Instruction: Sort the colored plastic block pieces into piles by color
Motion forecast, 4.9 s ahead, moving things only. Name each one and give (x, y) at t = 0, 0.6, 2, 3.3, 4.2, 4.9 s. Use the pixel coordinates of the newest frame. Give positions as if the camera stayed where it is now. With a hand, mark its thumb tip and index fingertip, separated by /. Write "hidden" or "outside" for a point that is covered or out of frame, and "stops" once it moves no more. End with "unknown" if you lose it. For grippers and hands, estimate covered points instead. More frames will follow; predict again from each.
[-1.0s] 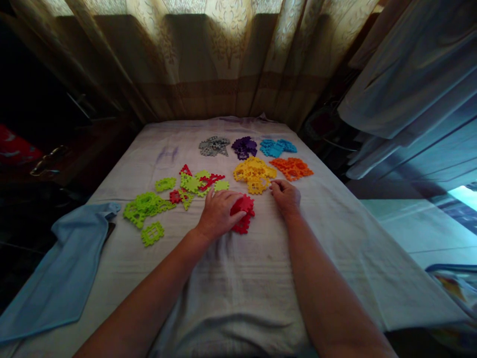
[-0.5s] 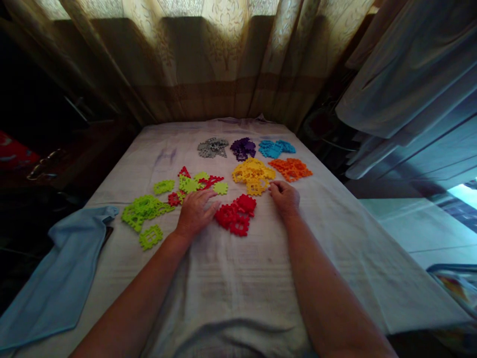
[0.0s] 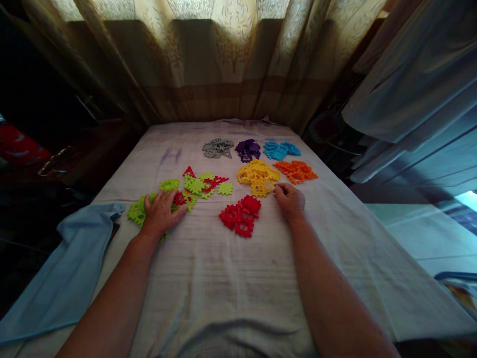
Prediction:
small red square piece: (179, 199) (174, 187) (228, 205) hidden hidden hidden
red open frame piece: (209, 185) (209, 185) (209, 185) (237, 200) hidden hidden
red triangle piece: (220, 180) (220, 180) (220, 180) (220, 180) (219, 179) (251, 202)
left hand: (183, 205)/(180, 192) (175, 195)/(169, 184) (192, 196)/(192, 191) (239, 210)/(239, 206) (215, 185)/(216, 178) (248, 217)/(248, 203)

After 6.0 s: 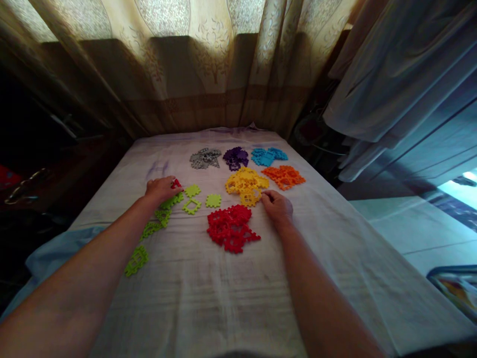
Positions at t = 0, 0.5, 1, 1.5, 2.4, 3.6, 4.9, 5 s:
red triangle piece: (176, 184) (175, 183) (188, 184) (218, 218) hidden hidden hidden hidden
pile of red block pieces: (231, 228) (231, 228) (231, 228) (231, 228) (231, 228) (196, 199) (203, 185) (203, 185)
pile of lime green block pieces: (153, 225) (153, 225) (153, 225) (153, 225) (153, 225) (153, 225) (139, 233) (140, 233)
solid lime green square piece: (213, 201) (213, 201) (213, 201) (213, 201) (194, 191) (175, 209) hidden hidden
left hand: (181, 189)/(174, 180) (181, 188)/(173, 179) (183, 180)/(183, 176) (217, 218)/(221, 213) (196, 204)/(197, 202) (181, 217)/(184, 206) (147, 242)/(130, 227) (148, 242)/(132, 226)
right hand: (264, 195)/(261, 194) (263, 195)/(261, 195) (263, 195)/(260, 194) (264, 195)/(261, 193) (256, 196)/(252, 194) (190, 210)/(196, 192) (135, 214)/(140, 204) (139, 216)/(143, 209)

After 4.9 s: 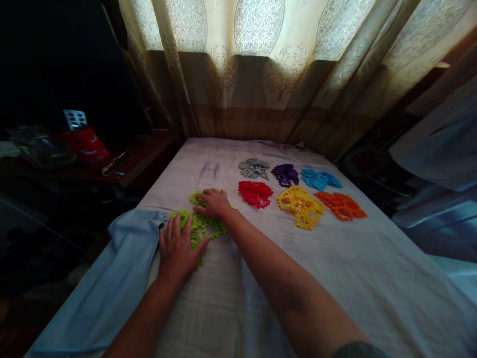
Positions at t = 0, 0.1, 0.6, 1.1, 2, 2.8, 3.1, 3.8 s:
pile of lime green block pieces: (196, 225) (198, 225) (223, 236) (261, 253) (281, 256) stops
solid lime green square piece: hidden hidden hidden hidden (285, 243) (305, 243) (311, 243) hidden
solid lime green polygon piece: (273, 255) (273, 255) (273, 255) (273, 255) (273, 255) (273, 255) (273, 254) (308, 241)
lime green square frame piece: hidden hidden (231, 254) (253, 266) (254, 259) stops
left hand: (204, 236)/(190, 217) (205, 236)/(192, 217) (224, 238)/(216, 218) (234, 233)/(229, 216) (247, 269)/(246, 237) stops
right hand: (194, 206)/(195, 198) (198, 209)/(198, 202) (227, 226)/(224, 218) (286, 233)/(277, 228) (284, 254)/(282, 235) (287, 251)/(284, 242) (272, 266)/(270, 246) (307, 244)/(311, 234)

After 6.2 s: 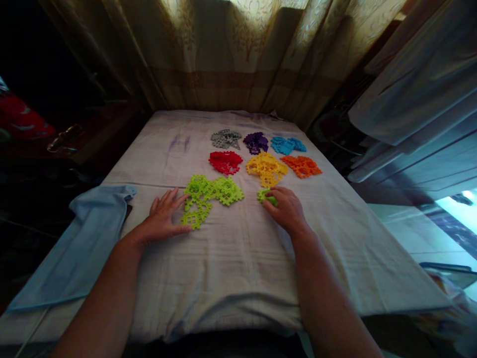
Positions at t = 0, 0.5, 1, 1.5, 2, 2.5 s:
lime green square frame piece: (193, 219) (201, 210) (207, 212) (211, 213) (251, 190) (264, 195)
left hand: (190, 226)/(187, 197) (194, 210)/(190, 194) (198, 218)/(197, 212) (202, 216)/(201, 213) (196, 210)/(198, 208) (196, 209)/(197, 208)
right hand: (265, 200)/(264, 198) (236, 209)/(231, 207) (217, 226)/(212, 215) (214, 221)/(213, 213) (255, 194)/(253, 198) (270, 191)/(268, 195)

